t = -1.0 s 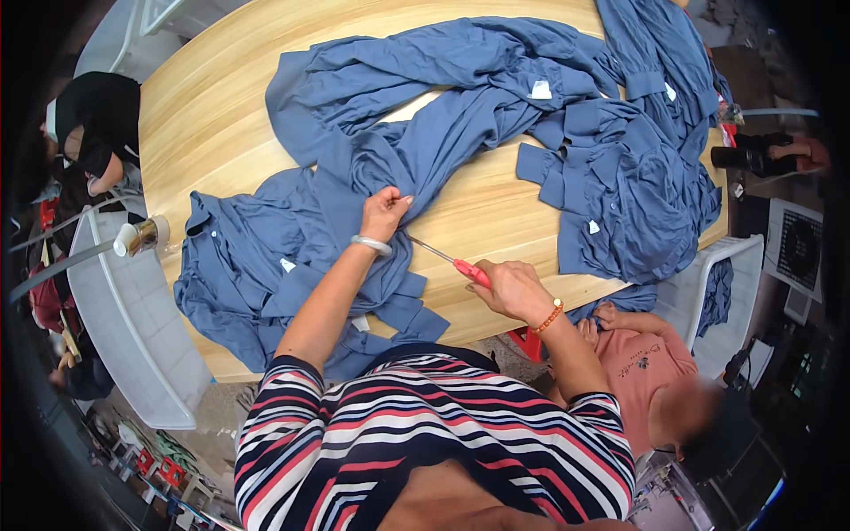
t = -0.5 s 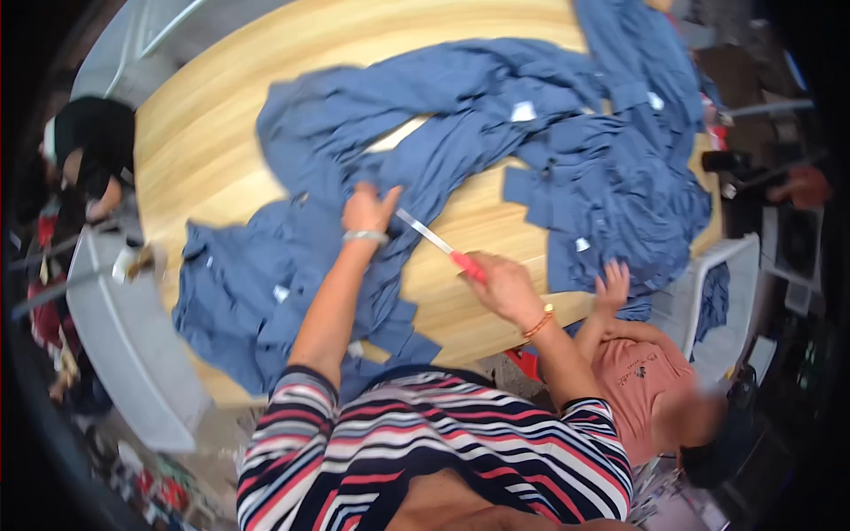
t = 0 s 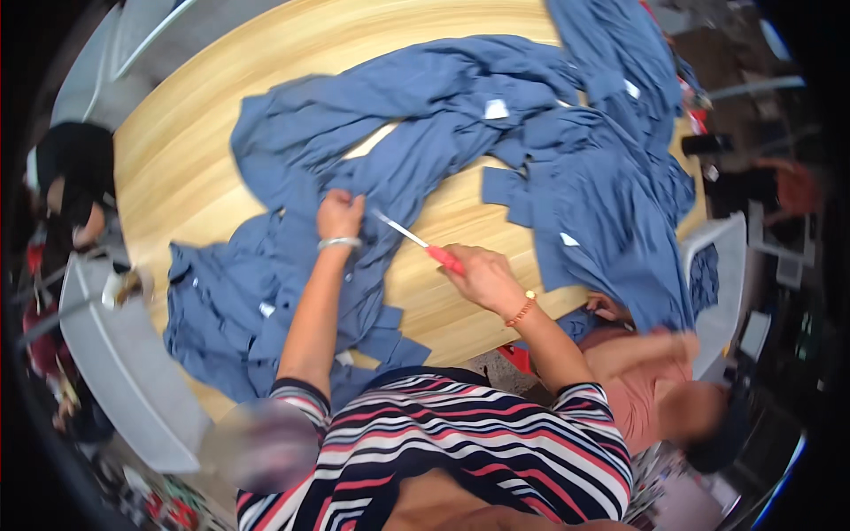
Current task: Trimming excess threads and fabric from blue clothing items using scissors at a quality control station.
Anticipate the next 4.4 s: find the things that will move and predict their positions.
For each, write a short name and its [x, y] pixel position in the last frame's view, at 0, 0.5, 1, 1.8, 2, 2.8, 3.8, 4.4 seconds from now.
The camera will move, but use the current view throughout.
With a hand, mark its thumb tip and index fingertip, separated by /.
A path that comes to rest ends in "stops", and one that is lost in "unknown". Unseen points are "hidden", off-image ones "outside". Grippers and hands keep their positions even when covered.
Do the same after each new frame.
red-handled scissors: [426, 247] [425, 250] [411, 243] [408, 252] [440, 267] [581, 265] [531, 303] [454, 277]
long blue garment: [425, 133] [410, 149] [413, 147] [421, 135] [428, 135] [436, 94] [446, 126] [435, 140]
left hand: [359, 198]/[346, 201] [347, 213]/[342, 207] [350, 213]/[346, 210] [355, 217]/[357, 213] [364, 215]/[369, 206] [309, 129]/[308, 107] [283, 198]/[281, 186] [367, 245]/[358, 230]
right hand: [446, 269]/[451, 258] [444, 272]/[449, 259] [430, 263]/[442, 253] [430, 277]/[441, 265] [455, 287]/[464, 278] [569, 275]/[574, 277] [533, 327]/[544, 311] [469, 306]/[468, 278]

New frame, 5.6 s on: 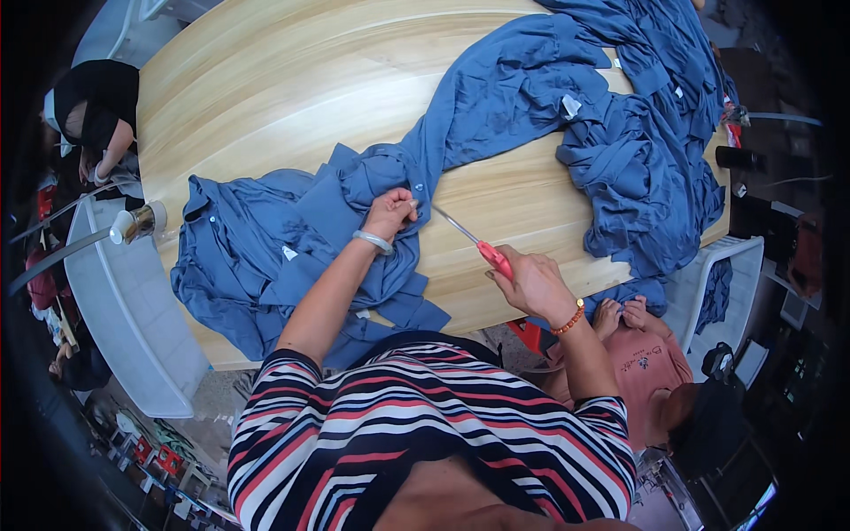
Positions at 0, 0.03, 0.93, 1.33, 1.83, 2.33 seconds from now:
red-handled scissors: [478, 244] [479, 240] [483, 228] [480, 222] [468, 221] [449, 265]
long blue garment: [498, 100] [497, 98] [500, 97] [502, 97] [514, 89] [510, 100]
left hand: [417, 201]/[415, 204] [417, 204]/[415, 207] [365, 166]/[362, 157] [405, 185]/[403, 165] [411, 188]/[418, 171] [422, 198]/[407, 154]
right hand: [496, 274]/[498, 257] [496, 273]/[498, 255] [497, 254]/[499, 231] [496, 250]/[497, 226] [484, 252]/[496, 245] [452, 299]/[463, 287]

